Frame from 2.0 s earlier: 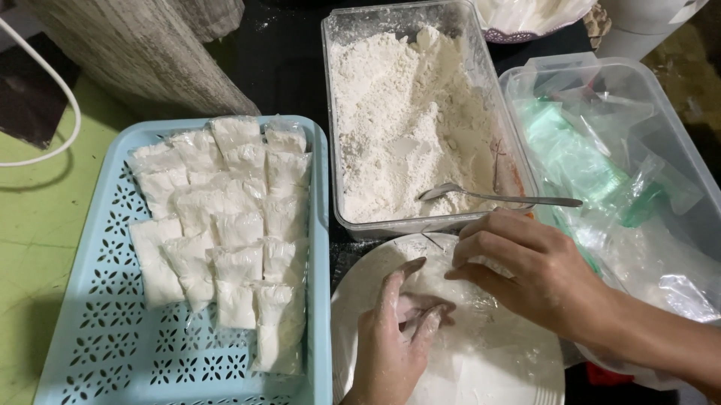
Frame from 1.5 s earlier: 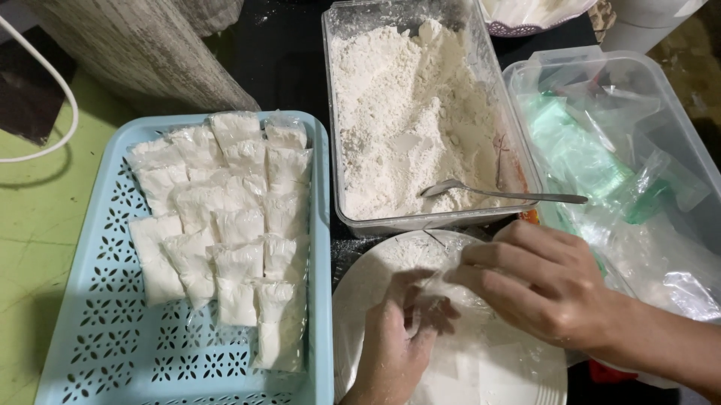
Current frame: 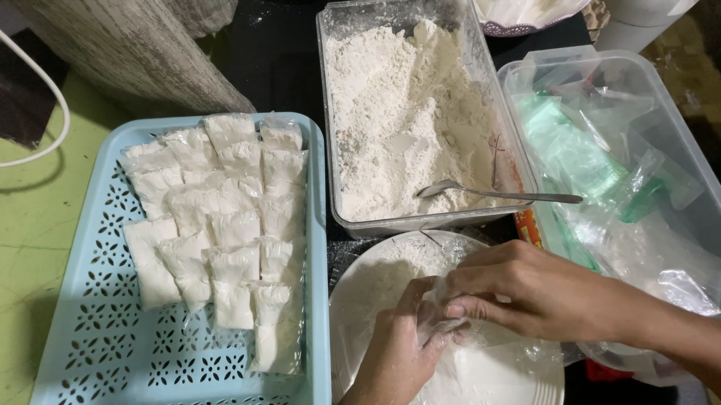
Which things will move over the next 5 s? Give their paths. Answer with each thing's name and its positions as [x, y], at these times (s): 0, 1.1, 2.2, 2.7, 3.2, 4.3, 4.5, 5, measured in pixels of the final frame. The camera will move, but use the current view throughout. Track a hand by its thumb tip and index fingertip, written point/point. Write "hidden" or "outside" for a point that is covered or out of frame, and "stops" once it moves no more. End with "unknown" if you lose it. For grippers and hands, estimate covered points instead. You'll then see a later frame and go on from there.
metal spoon: [490, 194] [484, 180] [467, 156] [462, 176] [461, 173] [500, 179] [510, 195] [512, 202]
left hand: [465, 327]/[444, 288] [451, 316]/[442, 278] [431, 306]/[433, 276] [430, 303]/[432, 274] [422, 306]/[425, 271] [436, 309]/[433, 267] [439, 313]/[431, 268] [432, 317]/[431, 266]
right hand: [448, 316]/[429, 313] [539, 194]/[512, 158] [495, 149]/[484, 148] [490, 164]/[488, 159] [486, 168]/[487, 161] [531, 137]/[548, 145] [530, 140]/[554, 155] [527, 148]/[555, 163]

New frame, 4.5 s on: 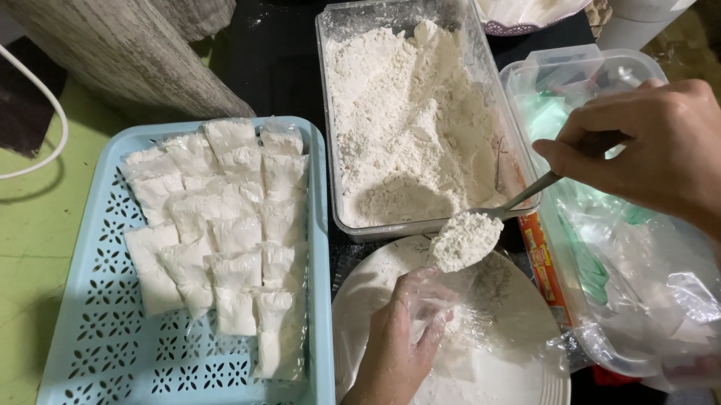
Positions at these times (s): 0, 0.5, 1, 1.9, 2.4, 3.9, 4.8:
metal spoon: [516, 200] [518, 208] [478, 256] [450, 177] [449, 191] [457, 187] [497, 238]
right hand: [536, 144]/[561, 159] [533, 153]/[562, 168] [506, 251]/[503, 237] [472, 173]/[464, 172] [480, 189]/[472, 183] [490, 182]/[481, 177] [521, 222]/[542, 217]

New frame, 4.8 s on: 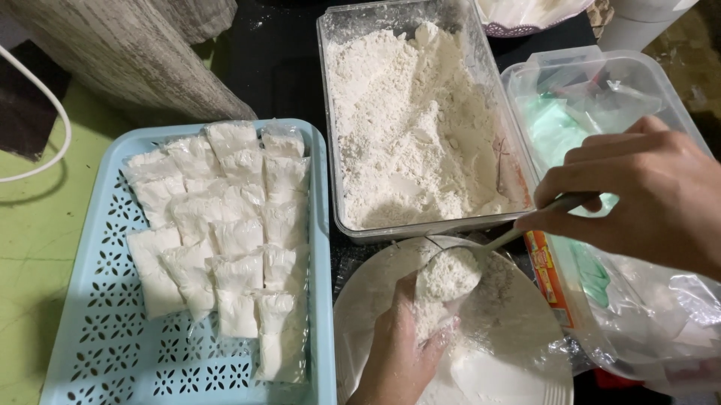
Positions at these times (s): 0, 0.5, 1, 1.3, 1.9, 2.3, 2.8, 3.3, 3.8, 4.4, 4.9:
metal spoon: [501, 240] [479, 240] [430, 179] [433, 197] [454, 194] [478, 186] [506, 234] [494, 269] [493, 292] [498, 182] [516, 217]
left hand: [450, 324]/[432, 271] [449, 313]/[423, 274] [455, 331]/[433, 283] [455, 332]/[433, 278] [454, 331]/[437, 282] [453, 324]/[432, 281] [452, 330]/[434, 280] [457, 331]/[433, 281] [439, 324]/[431, 285] [444, 335]/[428, 290] [446, 339]/[437, 284]
right hand: [526, 224]/[547, 218] [601, 199]/[537, 220] [462, 170]/[439, 173] [458, 194]/[446, 188] [488, 190]/[479, 183] [513, 184]/[505, 173] [538, 222]/[535, 213] [527, 269]/[508, 247] [547, 251]/[524, 278] [546, 164]/[523, 175] [479, 278]/[466, 257]

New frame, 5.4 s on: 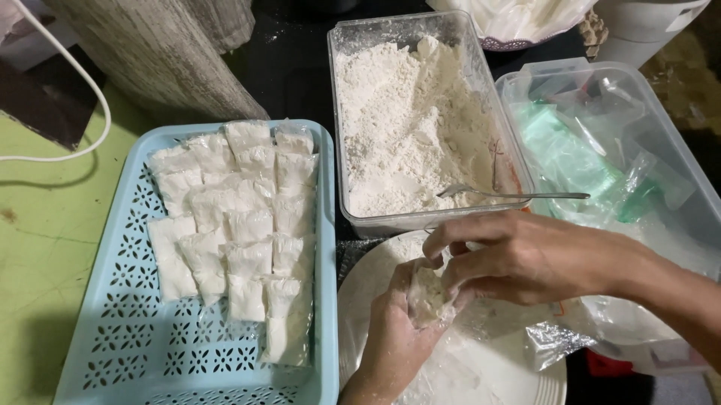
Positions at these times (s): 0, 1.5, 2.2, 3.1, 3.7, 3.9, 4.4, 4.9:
metal spoon: [505, 195] [505, 195] [505, 195] [423, 176] [446, 169] [456, 168] [474, 177] [514, 198]
left hand: [468, 304]/[443, 265] [456, 305]/[429, 260] [438, 310]/[427, 260] [435, 304]/[419, 269] [433, 306]/[426, 264] [434, 306]/[424, 265] [445, 299]/[429, 262] [440, 303]/[433, 259]
right hand: [453, 294]/[444, 294] [438, 291]/[413, 300] [492, 192]/[484, 172] [442, 176]/[426, 181] [467, 174]/[468, 174] [481, 169]/[480, 173] [499, 181]/[495, 179] [553, 195]/[547, 190]

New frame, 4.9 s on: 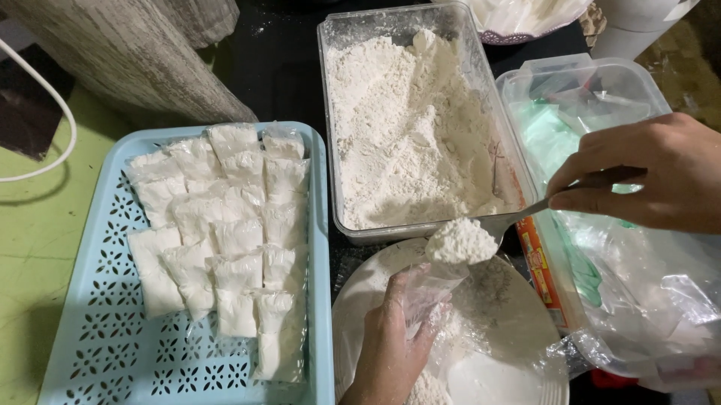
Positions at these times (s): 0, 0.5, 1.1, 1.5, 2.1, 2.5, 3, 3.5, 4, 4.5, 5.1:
metal spoon: [520, 214] [509, 232] [479, 266] [464, 159] [441, 179] [454, 191] [459, 190] [522, 214] [468, 288] [449, 153] [435, 169]
left hand: [439, 316]/[431, 270] [442, 320]/[429, 271] [460, 324]/[441, 277] [450, 324]/[426, 278] [452, 322]/[425, 279] [453, 322]/[428, 280] [450, 324]/[429, 277] [451, 324]/[431, 285] [455, 320]/[440, 284] stops
right hand: [558, 205]/[551, 199] [535, 225]/[532, 217] [515, 250]/[520, 248] [499, 143]/[490, 148] [479, 175]/[464, 171] [490, 184]/[482, 182] [494, 185]/[482, 181] [557, 201]/[550, 193] [517, 268]/[506, 265] [482, 139]/[472, 143] [462, 162]/[448, 160]

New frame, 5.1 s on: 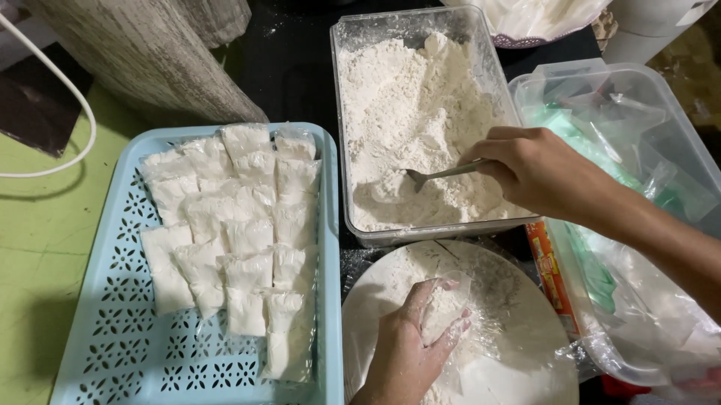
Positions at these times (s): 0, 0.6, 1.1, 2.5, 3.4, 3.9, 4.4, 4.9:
metal spoon: [451, 172] [454, 192] [515, 217] [522, 182] [605, 204] stops
long clear plastic bag: [444, 315] [445, 315] [441, 313] [437, 312] [464, 385] [464, 310] [452, 284] [479, 265]
left hand: [466, 325]/[454, 288] [468, 322]/[452, 289] [460, 325]/[448, 285] [463, 321]/[444, 276] [463, 356]/[455, 279] [465, 324]/[466, 296] [477, 328]/[447, 284] [458, 314]/[456, 291]
right hand: [477, 165]/[462, 164] [488, 188]/[470, 185] [556, 209]/[542, 197] [572, 165]/[541, 173] [489, 348]/[472, 347] [501, 276]/[498, 268] [492, 261]/[472, 280] [476, 249]/[466, 255]

